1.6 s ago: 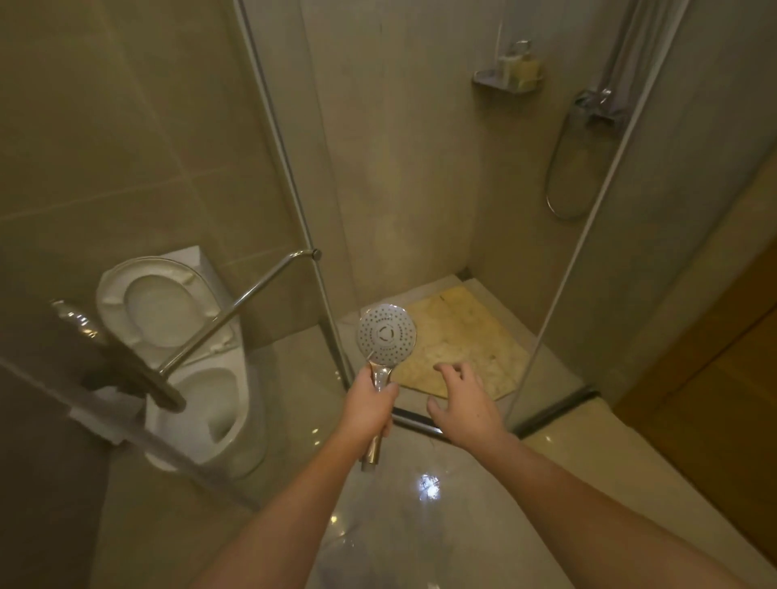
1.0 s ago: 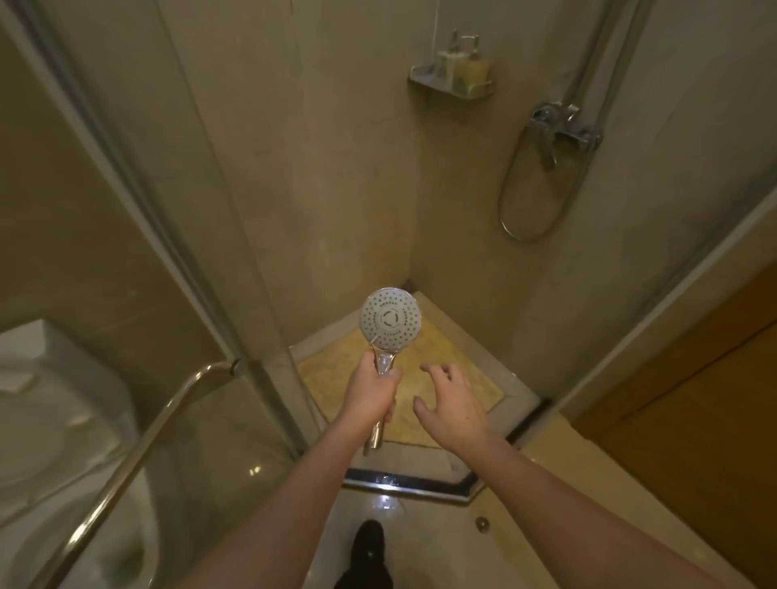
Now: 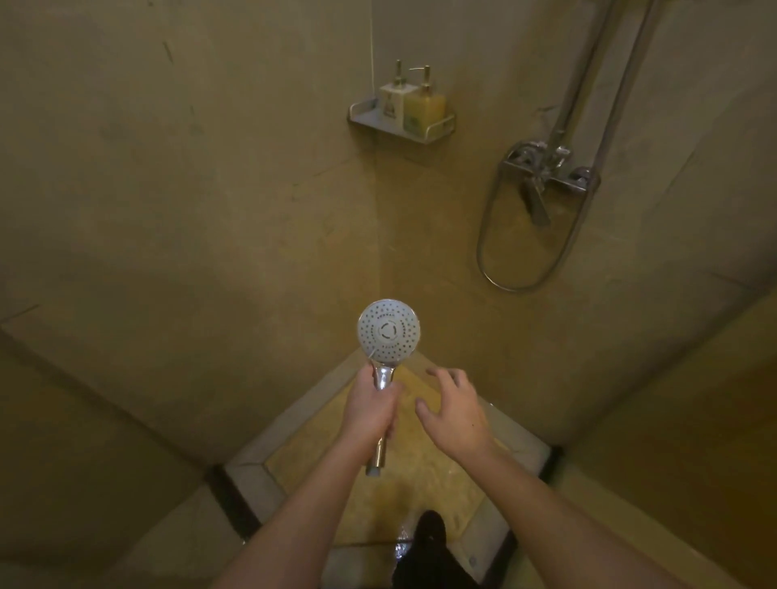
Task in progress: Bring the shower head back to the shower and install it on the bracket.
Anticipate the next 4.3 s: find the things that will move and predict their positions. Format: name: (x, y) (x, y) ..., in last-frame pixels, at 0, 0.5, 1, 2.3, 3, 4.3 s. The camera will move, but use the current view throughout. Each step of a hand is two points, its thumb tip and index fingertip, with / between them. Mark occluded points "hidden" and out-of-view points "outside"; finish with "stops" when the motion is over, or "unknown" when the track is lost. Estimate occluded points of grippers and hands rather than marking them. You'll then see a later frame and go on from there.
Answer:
chrome handheld shower head: (385, 367) (457, 270) (498, 164) outside outside outside
flexible metal shower hose: (566, 249) (566, 249) (566, 249) (618, 143) (619, 142) (615, 153)
left hand: (396, 388)/(394, 376) (464, 287)/(460, 284) (504, 176)/(501, 175) outside outside outside
right hand: (420, 397)/(428, 367) (474, 310)/(486, 293) (535, 181)/(554, 159) outside outside outside

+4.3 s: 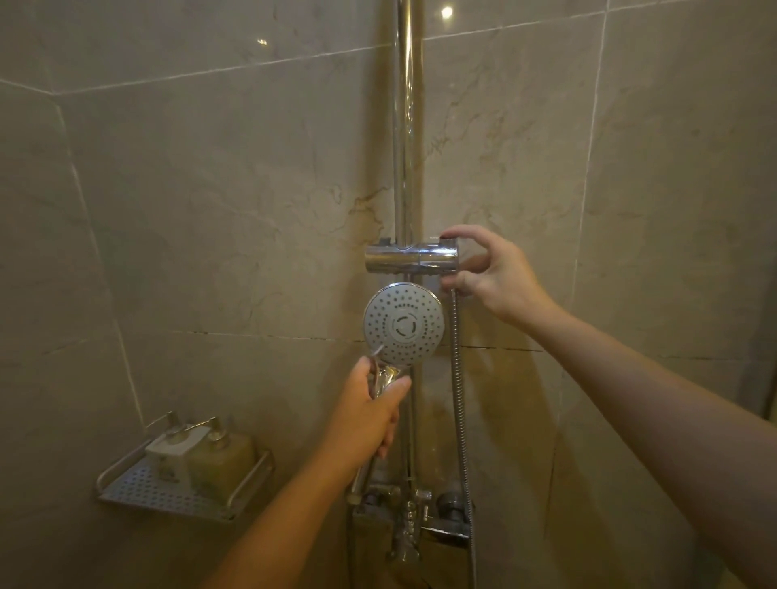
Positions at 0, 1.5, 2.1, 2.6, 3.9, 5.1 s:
chrome handheld shower head: (390, 367) (362, 360) (238, 457) outside outside outside
flexible metal shower hose: (463, 437) (487, 427) outside outside outside outside
left hand: (405, 377)/(399, 361) (382, 366)/(377, 363) (270, 449)/(260, 463) outside outside outside
right hand: (443, 284)/(440, 237) (486, 204)/(487, 213) outside outside outside outside

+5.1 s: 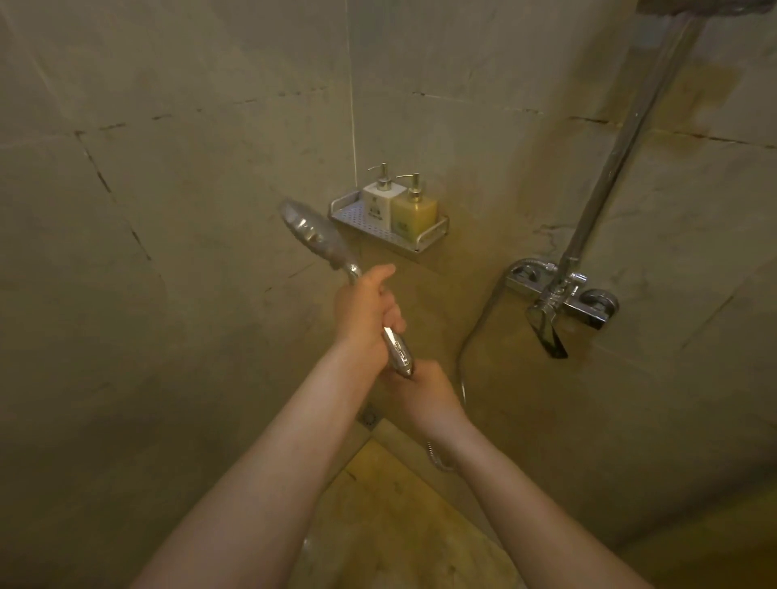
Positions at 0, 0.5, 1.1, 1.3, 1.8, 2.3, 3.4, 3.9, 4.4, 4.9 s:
chrome handheld shower head: (348, 268) (361, 279) (347, 297) (342, 310) (373, 337) (381, 330) (379, 327) (373, 327) (391, 328) (381, 335)
flexible metal shower hose: (460, 370) (439, 541) (448, 378) (442, 561) (454, 405) (431, 561) (430, 572) (470, 388) (427, 576) (457, 391)
left hand: (396, 272)/(378, 292) (390, 272)/(388, 288) (397, 298)/(366, 324) (394, 316)/(363, 336) (414, 346)/(408, 357) (419, 336)/(400, 351) (406, 320)/(419, 346) (422, 325)/(403, 330) (423, 328)/(418, 346) (433, 346)/(410, 349)
right hand: (383, 371)/(401, 389) (369, 396)/(399, 404) (375, 407)/(399, 422) (364, 432)/(398, 431) (388, 427)/(398, 440) (380, 434)/(400, 433) (377, 448)/(415, 448) (406, 418)/(413, 438) (370, 454)/(417, 460) (401, 429)/(407, 448)

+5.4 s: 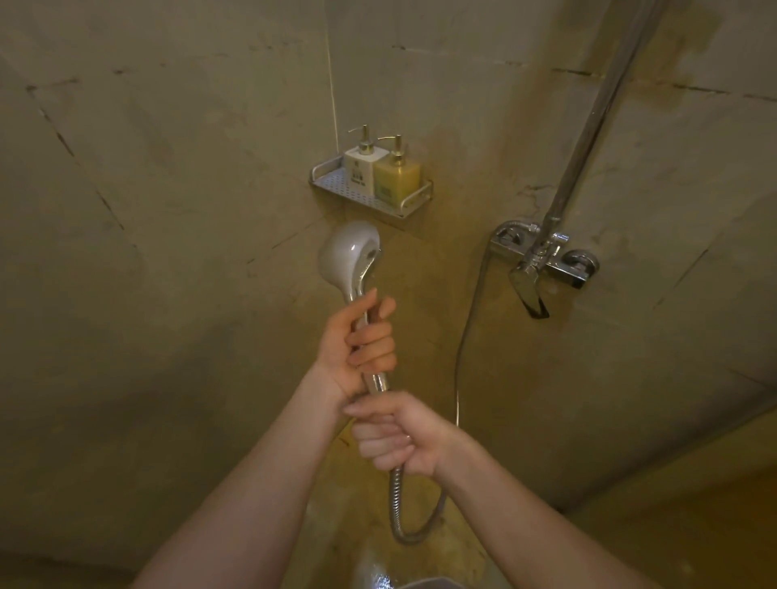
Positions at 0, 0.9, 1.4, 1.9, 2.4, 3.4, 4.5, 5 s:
chrome handheld shower head: (357, 298) (353, 298) (373, 291) (387, 293) (383, 299) (290, 285) (301, 285) (305, 283)
flexible metal shower hose: (425, 531) (435, 518) (437, 428) (420, 426) (450, 427) (400, 390) (402, 393) (410, 399)
left hand: (393, 295)/(399, 312) (390, 309)/(369, 333) (403, 296)/(393, 310) (414, 293)/(404, 316) (408, 300)/(396, 321) (302, 298)/(301, 306) (311, 296)/(312, 303) (319, 295)/(320, 303)
right hand: (345, 412)/(384, 417) (358, 417)/(382, 414) (416, 377)/(413, 380) (508, 259)/(530, 279) (512, 266)/(533, 284) (516, 259)/(514, 281) (511, 267)/(505, 286) (510, 256)/(509, 280)

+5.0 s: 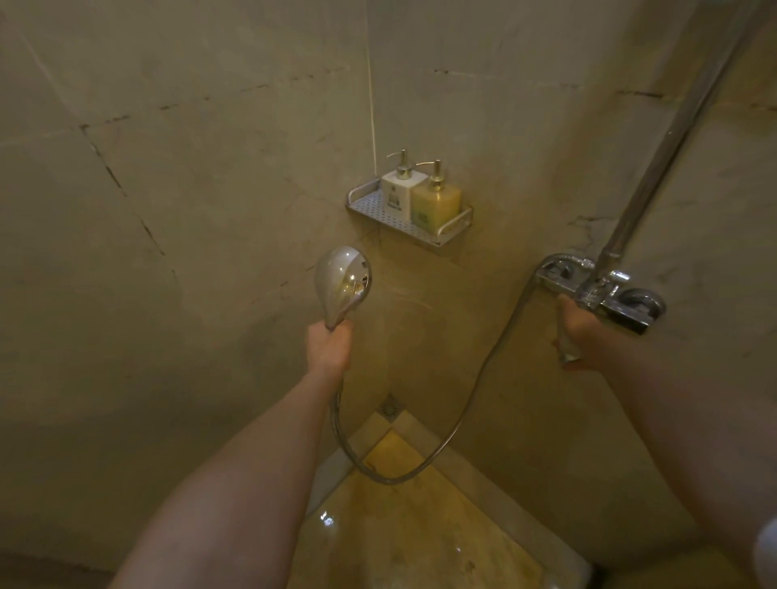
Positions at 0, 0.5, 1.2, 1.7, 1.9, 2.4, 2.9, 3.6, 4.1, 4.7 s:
chrome handheld shower head: (334, 316) (315, 310) (316, 313) (323, 308) (333, 306) (346, 310) (373, 305) (494, 276) (660, 221) outside
flexible metal shower hose: (439, 449) (440, 448) (436, 446) (442, 448) (443, 444) (447, 440) (454, 440) (482, 439) (599, 450) (693, 322)
chrome faucet lever: (567, 340) (568, 338) (568, 335) (574, 330) (577, 331) (576, 331) (577, 330) (585, 333) stops
left hand: (347, 328)/(347, 337) (334, 321)/(330, 328) (325, 322)/(330, 332) (339, 312)/(339, 326) (350, 307)/(349, 326) (366, 311)/(363, 330) (388, 307)/(387, 322) (503, 290)/(498, 290) (684, 237)/(664, 249) (776, 31)/outside
right hand: (559, 293)/(556, 318) (559, 296)/(554, 317) (552, 294)/(553, 315) (555, 334)/(559, 342) (563, 347)/(573, 346) (566, 347)/(566, 371) (568, 351)/(570, 377) (526, 355)/(525, 367) (621, 279)/(607, 284) outside

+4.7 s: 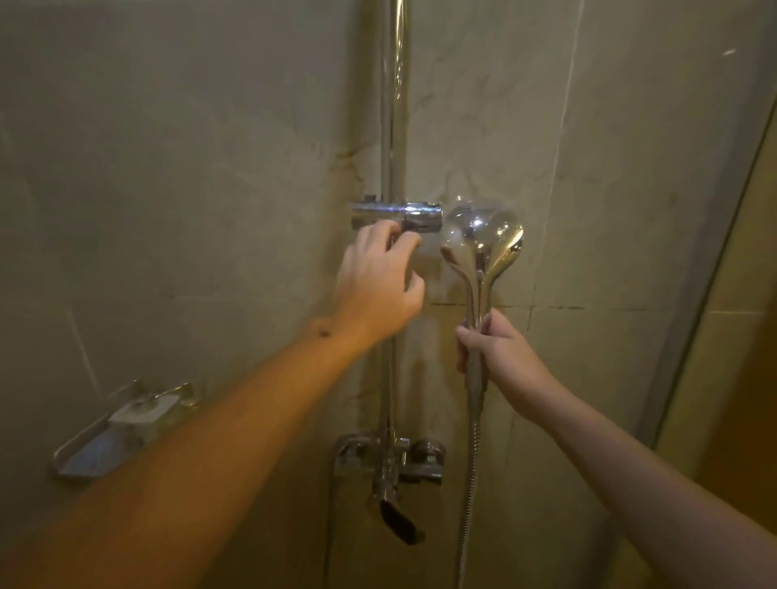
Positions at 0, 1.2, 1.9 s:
chrome handheld shower head: (478, 289) (452, 57) (450, 49)
flexible metal shower hose: (469, 504) (442, 352) (436, 358)
left hand: (410, 277)/(411, 249) (415, 281)/(424, 206) (419, 282)/(426, 206)
right hand: (457, 328)/(463, 333) (434, 110)/(431, 112) (428, 102)/(431, 94)

